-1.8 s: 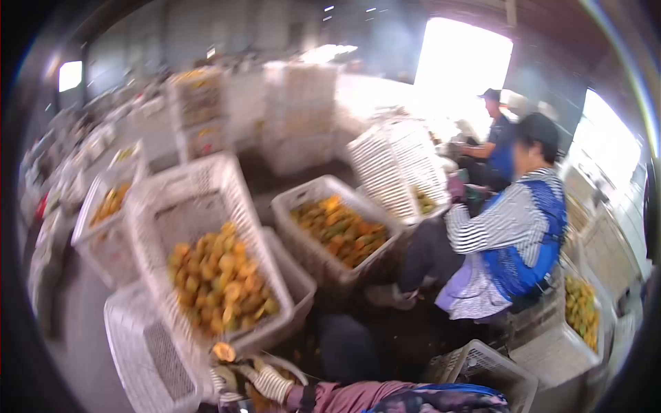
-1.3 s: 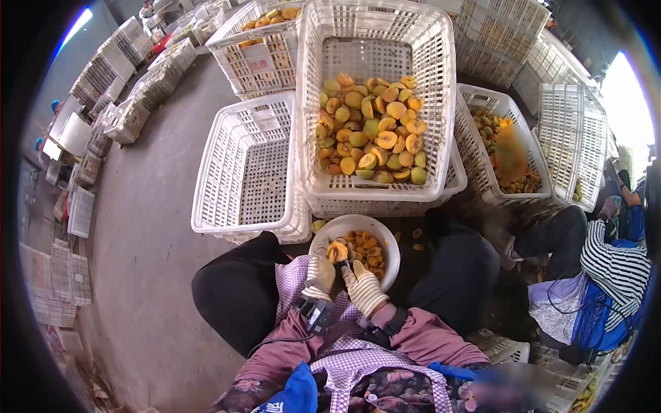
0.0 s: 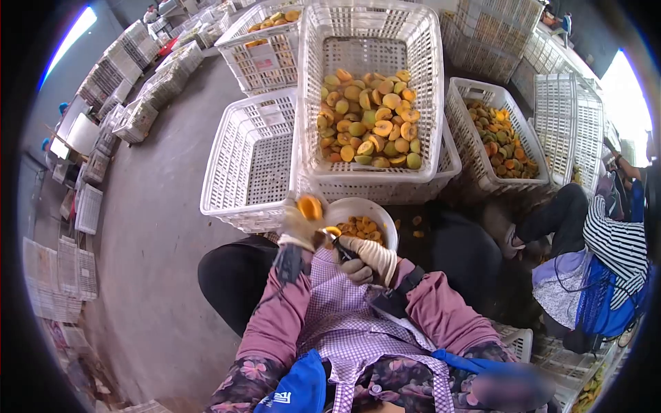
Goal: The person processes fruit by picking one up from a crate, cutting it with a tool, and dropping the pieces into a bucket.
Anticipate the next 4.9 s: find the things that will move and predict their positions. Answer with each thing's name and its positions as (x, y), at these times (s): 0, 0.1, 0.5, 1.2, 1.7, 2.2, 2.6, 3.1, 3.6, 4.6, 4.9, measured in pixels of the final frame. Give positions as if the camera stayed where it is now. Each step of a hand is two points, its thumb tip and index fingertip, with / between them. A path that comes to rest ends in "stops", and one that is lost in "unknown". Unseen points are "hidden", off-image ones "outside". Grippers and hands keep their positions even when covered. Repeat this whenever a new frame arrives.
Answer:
metal pitting tool with black handle: (337, 243) (350, 241) (378, 234) (427, 221) (482, 132) (390, 167) (368, 213) (364, 217) (358, 215) (352, 224) (352, 223)
orange peach half: (309, 208) (283, 185) hidden hidden hidden (258, 205) stops
green peach half: hidden hidden hidden hidden hidden (383, 139) (358, 189) (364, 199) (370, 193) (362, 200) (369, 200)
left hand: (290, 194)/(303, 199) (265, 195)/(281, 195) (322, 246)/(309, 244) (336, 292)/(342, 287) (330, 200)/(330, 194) (369, 147)/(371, 140) (345, 192)/(355, 191) (352, 207)/(350, 201) (352, 207)/(352, 194) (335, 191)/(346, 200) (339, 192)/(351, 194)
right hand: (344, 240)/(343, 258) (354, 242)/(358, 249) (392, 245)/(409, 237) (410, 228)/(415, 229) (458, 137)/(460, 137) (386, 174)/(383, 174) (364, 223)/(364, 221) (364, 224)/(370, 226) (360, 223)/(366, 224) (352, 234)/(359, 234) (351, 232)/(357, 234)

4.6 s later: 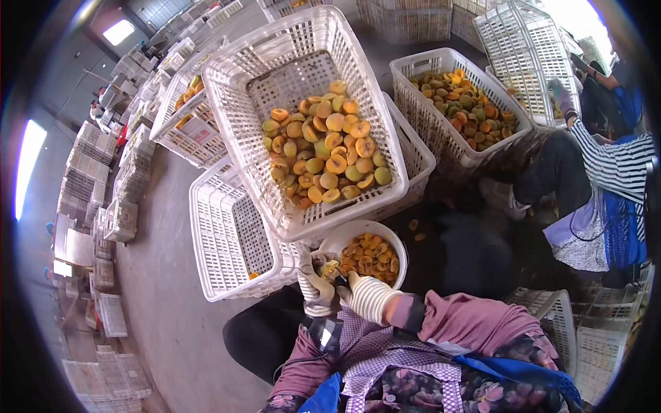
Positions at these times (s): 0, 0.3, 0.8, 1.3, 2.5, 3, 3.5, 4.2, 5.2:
metal pitting tool with black handle: (339, 278) (338, 277) (341, 288) (361, 261) (346, 275) (355, 269) (363, 240) (348, 256) (341, 279)
green peach half: (329, 269) (338, 269) (341, 285) (260, 228) stops
yellow-green peach half: hidden hidden hidden hidden (342, 263) (252, 243) stops
yellow peach half: hidden hidden hidden hidden hidden hidden (331, 195) (335, 248) (336, 267)
left hand: (307, 257)/(322, 260) (311, 258)/(324, 252) (332, 258)/(340, 273) (322, 205)/(317, 193) (327, 245)/(340, 250) (309, 185)/(300, 181) (332, 195)/(329, 185) (317, 242)/(328, 234) (321, 251)/(331, 254)
right hand: (341, 288)/(351, 282) (339, 288)/(348, 284) (338, 302)/(339, 296) (359, 259)/(354, 268) (343, 284)/(346, 294) (350, 268)/(350, 282) (355, 247)/(352, 248) (346, 264)/(355, 257) (336, 287)/(338, 293)

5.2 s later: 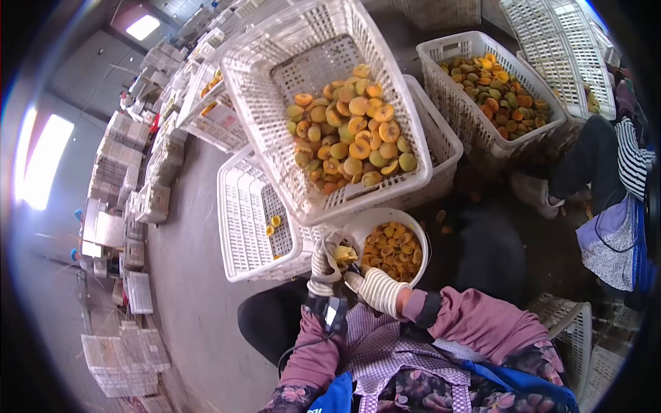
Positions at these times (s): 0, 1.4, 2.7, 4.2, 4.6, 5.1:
metal pitting tool with black handle: (353, 267) (375, 222) (373, 239) (351, 249) (352, 270) (360, 262)
yellow peach half: (344, 255) (283, 225) hidden hidden hidden hidden
yellow peach half: hidden (369, 210) (278, 225) stops
yellow-orange peach half: hidden hidden hidden (341, 238) (340, 257) hidden
left hand: (333, 238)/(343, 241) (369, 206)/(371, 196) (350, 166)/(348, 158) (330, 231)/(339, 228) (328, 247)/(340, 240) (272, 178)/(283, 158)
right hand: (347, 275)/(349, 281) (369, 234)/(371, 228) (371, 243)/(364, 260) (347, 257)/(356, 255) (341, 276)/(346, 291) (363, 253)/(361, 270)

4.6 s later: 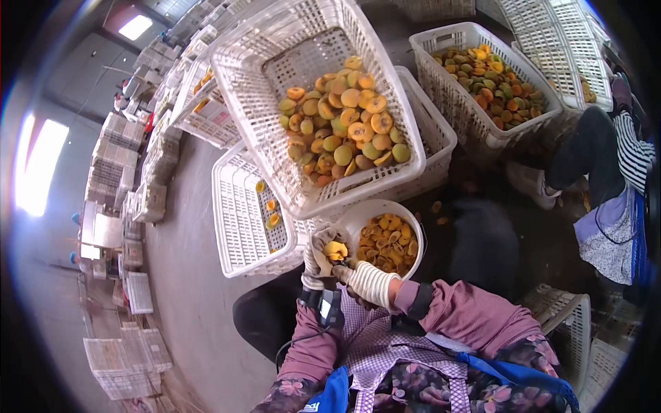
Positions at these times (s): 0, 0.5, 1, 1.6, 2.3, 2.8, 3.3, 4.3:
metal pitting tool with black handle: (346, 262) (353, 254) (374, 214) (355, 239) (348, 262) (343, 269) (381, 230) (359, 225)
orange peach half: hidden hidden (351, 181) (346, 228) (336, 250) (316, 242) hidden hidden
left hand: (322, 240)/(334, 233) (264, 172)/(275, 152) (360, 192)/(355, 175) (339, 224)/(344, 216) (322, 229)/(337, 240) (288, 230)/(307, 232) (384, 235)/(382, 230) (362, 252)/(360, 233)
right hand: (335, 269)/(341, 284) (356, 245)/(355, 262) (366, 222)/(364, 220) (357, 250)/(365, 241) (339, 266)/(349, 271) (342, 278)/(344, 282) (374, 237)/(368, 252) (354, 239)/(361, 224)

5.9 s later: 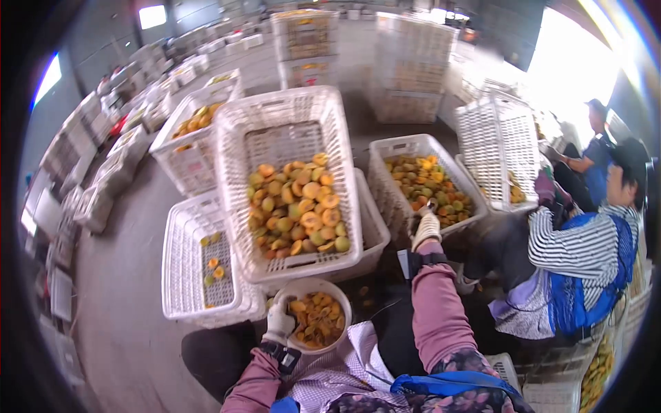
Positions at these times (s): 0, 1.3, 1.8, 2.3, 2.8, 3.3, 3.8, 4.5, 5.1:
metal pitting tool with black handle: (430, 208) (307, 273) (300, 287) (294, 297) (287, 305) (298, 316) (314, 279) (295, 290) (292, 291)
orange peach half: hidden (291, 266) (286, 280) (287, 286) (280, 292) (215, 258) hidden hidden hidden
orange peach half: hidden hidden hidden hidden hidden hidden (288, 244) (289, 285) (284, 285)
left hand: (289, 310)/(292, 296) (290, 264)/(299, 261) (280, 274)/(290, 272) (275, 279)/(287, 276) (276, 288)/(280, 281) (257, 257)/(259, 256) (295, 248)/(290, 241) (279, 283)/(284, 276) (275, 284)/(282, 277)
right hand: (421, 209)/(418, 213) (302, 277)/(300, 271) (296, 293)/(298, 292) (294, 299)/(291, 307) (285, 310)/(289, 313) (296, 318)/(292, 331) (311, 282)/(306, 284) (295, 299)/(303, 297) (292, 297)/(301, 299)

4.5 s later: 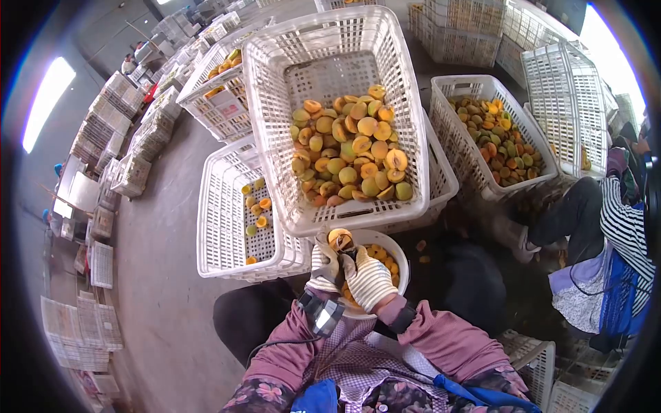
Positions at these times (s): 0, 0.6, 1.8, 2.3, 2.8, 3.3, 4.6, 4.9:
metal pitting tool with black handle: (347, 248) (344, 249) (351, 258) (354, 240) (351, 254) (346, 266) (347, 263) (329, 277)
orange peach half: (340, 240) (334, 241) (239, 211) hidden hidden hidden hidden hidden
orange peach half: hidden hidden hidden (351, 228) (343, 241) (249, 190) hidden hidden
yellow-orange peach half: hidden hidden hidden hidden hidden hidden (344, 245) (295, 232)
left hand: (328, 238)/(334, 229) (322, 239)/(331, 230) (301, 196)/(313, 196) (351, 226)/(355, 211) (337, 231)/(336, 216) (244, 203)/(266, 189) (333, 230)/(339, 230) (299, 223)/(288, 221)
right hand: (346, 259)/(356, 256) (343, 258)/(354, 259) (351, 263)/(342, 279) (349, 249)/(350, 248) (345, 261)/(348, 257) (346, 270)/(340, 290) (339, 268)/(336, 270) (333, 280)/(335, 302)

